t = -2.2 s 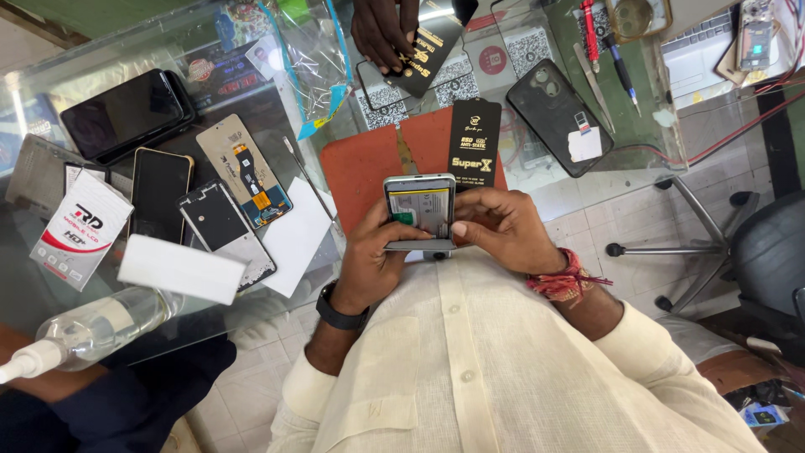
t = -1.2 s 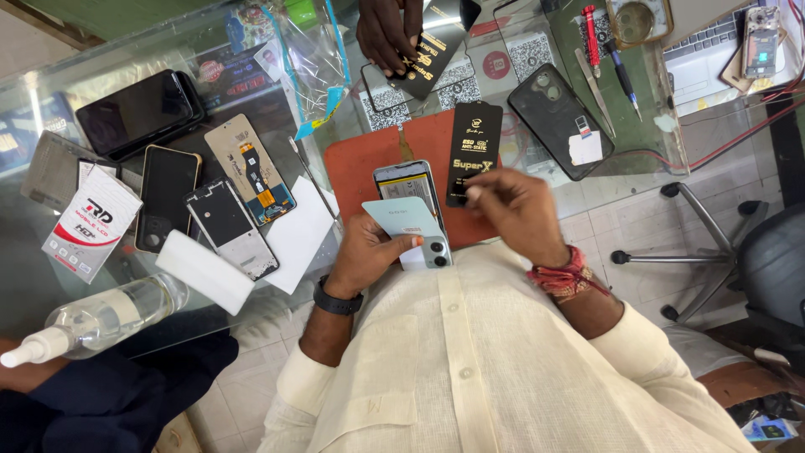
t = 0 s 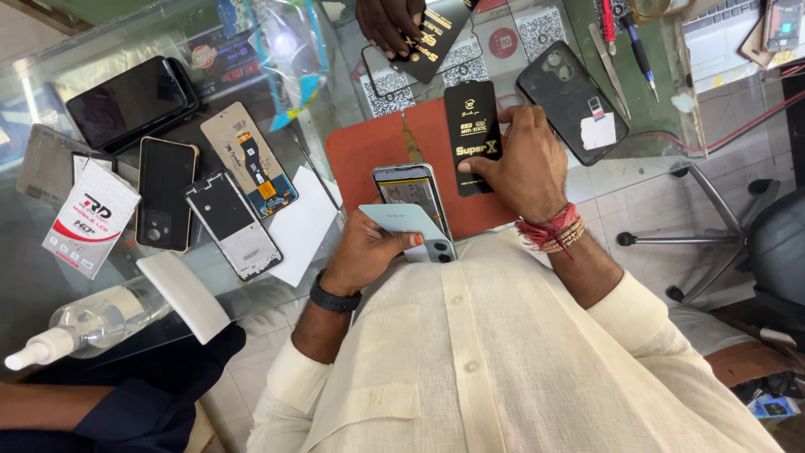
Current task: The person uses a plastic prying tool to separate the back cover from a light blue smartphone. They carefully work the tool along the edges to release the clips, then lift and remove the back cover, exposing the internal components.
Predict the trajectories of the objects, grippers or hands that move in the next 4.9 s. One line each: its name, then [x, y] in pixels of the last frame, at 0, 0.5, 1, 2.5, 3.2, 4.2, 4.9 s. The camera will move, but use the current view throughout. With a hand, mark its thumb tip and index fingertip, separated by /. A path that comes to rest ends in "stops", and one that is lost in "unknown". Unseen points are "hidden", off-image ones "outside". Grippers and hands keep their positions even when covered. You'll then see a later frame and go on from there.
opened smartphone body with exposed battery: [411, 201] [410, 204] [408, 203] [407, 203] [408, 202] [407, 222] [411, 224]
light blue phone back cover with grey inside: [409, 228] [406, 229] [403, 227] [401, 227] [402, 224] [402, 256] [406, 261]
left hand: [421, 238]/[421, 224] [417, 239]/[418, 223] [416, 241]/[414, 222] [414, 245]/[416, 232] [414, 243]/[416, 233] [409, 263]/[418, 252] [411, 263]/[419, 253]
right hand: [463, 167]/[505, 119] [455, 169]/[500, 119] [459, 168]/[497, 109] [454, 250]/[444, 239] [469, 219]/[458, 228] [569, 129]/[566, 144] [530, 134]/[537, 137]

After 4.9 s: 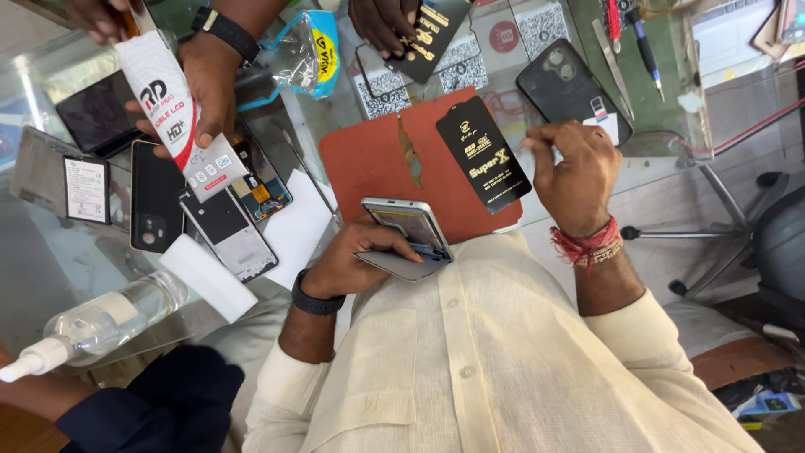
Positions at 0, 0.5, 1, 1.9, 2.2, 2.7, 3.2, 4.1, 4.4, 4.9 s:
opened smartphone body with exposed battery: [407, 226] [368, 157] [417, 181] [454, 188] [457, 185] [450, 178] [438, 179] [425, 163] [405, 156] [387, 151]
light blue phone back cover with grey inside: [402, 264] [384, 171] [424, 219] [452, 236] [458, 238] [466, 238] [466, 244] [459, 191] [456, 186] [433, 195]
left hand: [407, 266]/[416, 257] [379, 175]/[391, 163] [411, 217]/[424, 216] [451, 211]/[473, 191] [454, 209]/[473, 199] [449, 204]/[463, 203] [436, 204]/[452, 201] [441, 204]/[410, 133] [416, 188]/[387, 124] [393, 181]/[379, 124]
right hand: [529, 136]/[536, 140] [487, 160]/[511, 131] [430, 212]/[437, 181] [462, 234]/[460, 235] [466, 241]/[471, 243] [472, 246]/[481, 253] [477, 256]/[481, 264] [433, 234]/[440, 218] [419, 225]/[419, 222] [431, 228]/[429, 226]

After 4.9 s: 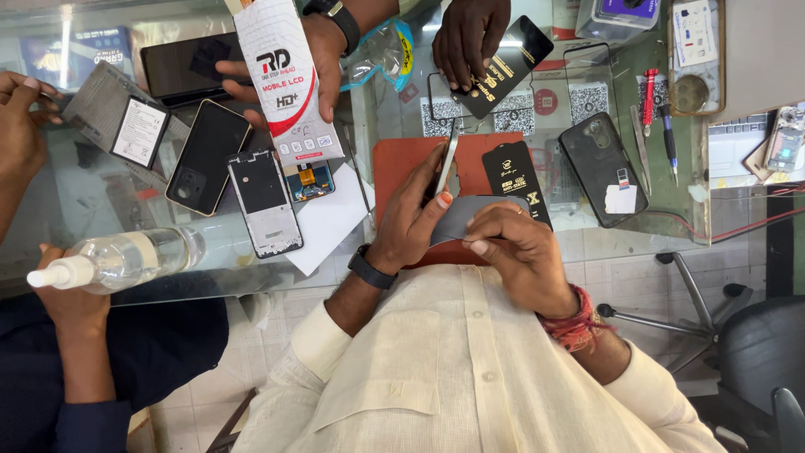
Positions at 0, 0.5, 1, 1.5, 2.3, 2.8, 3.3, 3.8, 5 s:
opened smartphone body with exposed battery: [444, 167] [439, 169] [396, 170] [324, 212] [361, 169] [427, 159] [425, 201] [433, 189] [405, 158]
light blue phone back cover with grey inside: [478, 215] [469, 185] [434, 183] [367, 214] [401, 188] [460, 188] [457, 235] [482, 253] [477, 299]
left hand: [447, 194]/[440, 142] [444, 196]/[431, 142] [411, 204]/[394, 153] [353, 236]/[336, 198] [377, 208]/[376, 164] [428, 202]/[442, 170] [415, 213]/[442, 196] [446, 219]/[458, 207] [422, 172]/[432, 114]
right hand: [469, 245]/[469, 243] [508, 242]/[506, 243] [539, 233]/[546, 236] [626, 199]/[619, 201] [563, 242]/[565, 237] [547, 264]/[562, 235] [459, 247]/[459, 229] [472, 248]/[480, 240] [468, 270]/[477, 258]

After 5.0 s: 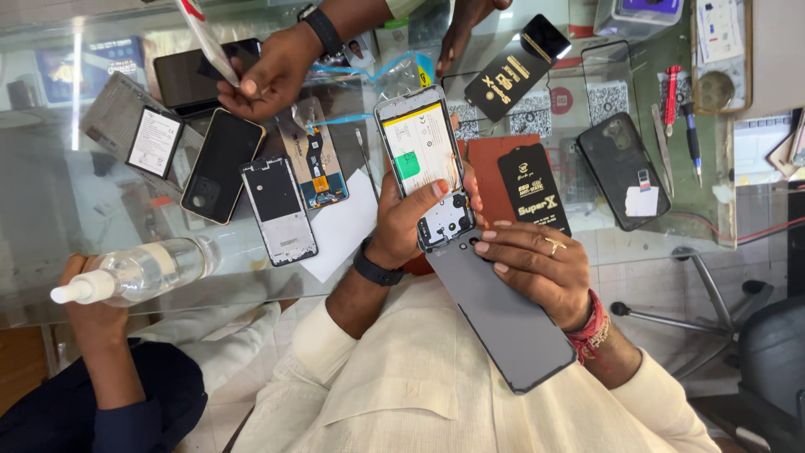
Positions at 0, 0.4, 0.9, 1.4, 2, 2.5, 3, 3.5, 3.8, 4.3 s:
opened smartphone body with exposed battery: [424, 167] [411, 155] [425, 156] [448, 177] [416, 170] [388, 152] [410, 170] [436, 186] [416, 205] [381, 211]
light blue phone back cover with grey inside: [499, 310] [494, 293] [508, 264] [517, 251] [497, 243] [522, 244] [515, 241] [582, 241] [633, 242] [622, 220]
left hand: [442, 181]/[450, 121] [430, 165]/[445, 123] [466, 191]/[457, 111] [486, 226]/[474, 117] [460, 200]/[449, 119] [406, 180]/[434, 108] [409, 183]/[450, 130] [427, 194]/[463, 137] [400, 216]/[427, 150] [378, 225]/[390, 158]
right hand: [489, 279]/[499, 268] [489, 273]/[500, 255] [526, 251]/[511, 227] [496, 198]/[486, 197] [488, 194]/[482, 197] [510, 189]/[495, 183] [477, 216]/[484, 208] [523, 212]/[520, 206] [543, 263]/[532, 260] [528, 188]/[539, 177]

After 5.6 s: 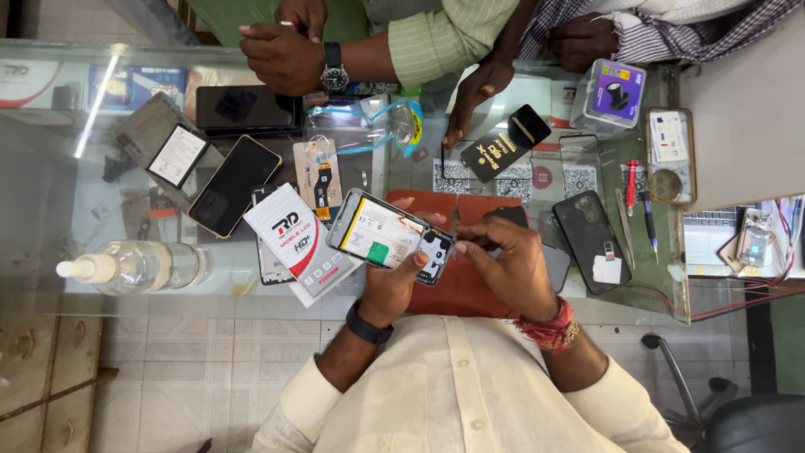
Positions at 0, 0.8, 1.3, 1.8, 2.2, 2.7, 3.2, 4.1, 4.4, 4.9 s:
opened smartphone body with exposed battery: [390, 237] [379, 240] [373, 231] [389, 236] [399, 243] [455, 257] [424, 247] stops
light blue phone back cover with grey inside: [535, 258] [535, 258] [535, 258] [535, 258] [535, 258] [535, 258] [524, 259] [524, 280] [520, 299] [525, 294]
left hand: [422, 255]/[409, 202] [405, 257]/[392, 202] [400, 253]/[388, 193] [407, 267]/[401, 195] [439, 301]/[410, 197] [435, 276]/[448, 241] [427, 268]/[416, 245] [476, 264]/[475, 262] [481, 271]/[483, 269] [443, 246]/[446, 258]
right hand: [461, 246]/[461, 231] [467, 252]/[474, 248] [477, 254]/[493, 246] [473, 261]/[476, 254] [462, 253]/[455, 251] [501, 205]/[495, 197] [517, 289]/[532, 236] [500, 290]/[514, 245] [498, 268]/[499, 266] [510, 255]/[510, 252]

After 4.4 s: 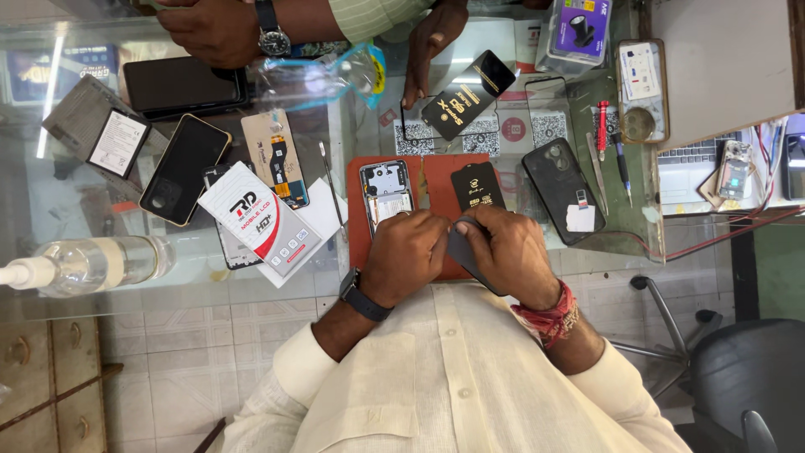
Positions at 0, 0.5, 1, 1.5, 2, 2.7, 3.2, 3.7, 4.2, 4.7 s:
light blue phone back cover with grey inside: [478, 255] [486, 250] [487, 255] [488, 255] [485, 256] [490, 259] [504, 256] [505, 252] [493, 258] [504, 251]
left hand: [445, 231]/[447, 228] [403, 209]/[408, 222] [455, 227]/[449, 212] [456, 228]/[449, 222] [453, 224]/[444, 216] [461, 230]/[450, 224] [456, 229]/[454, 224] [455, 223]/[456, 214] [447, 208]/[446, 210] [453, 215]/[446, 212]
right hand: [464, 226]/[465, 224] [476, 211]/[477, 208] [472, 217]/[473, 211] [469, 219]/[470, 214] [465, 216]/[468, 215] [472, 218]/[476, 214] [474, 220]/[480, 214] [475, 216]/[483, 212] [472, 223]/[481, 219] [488, 216]/[491, 211]

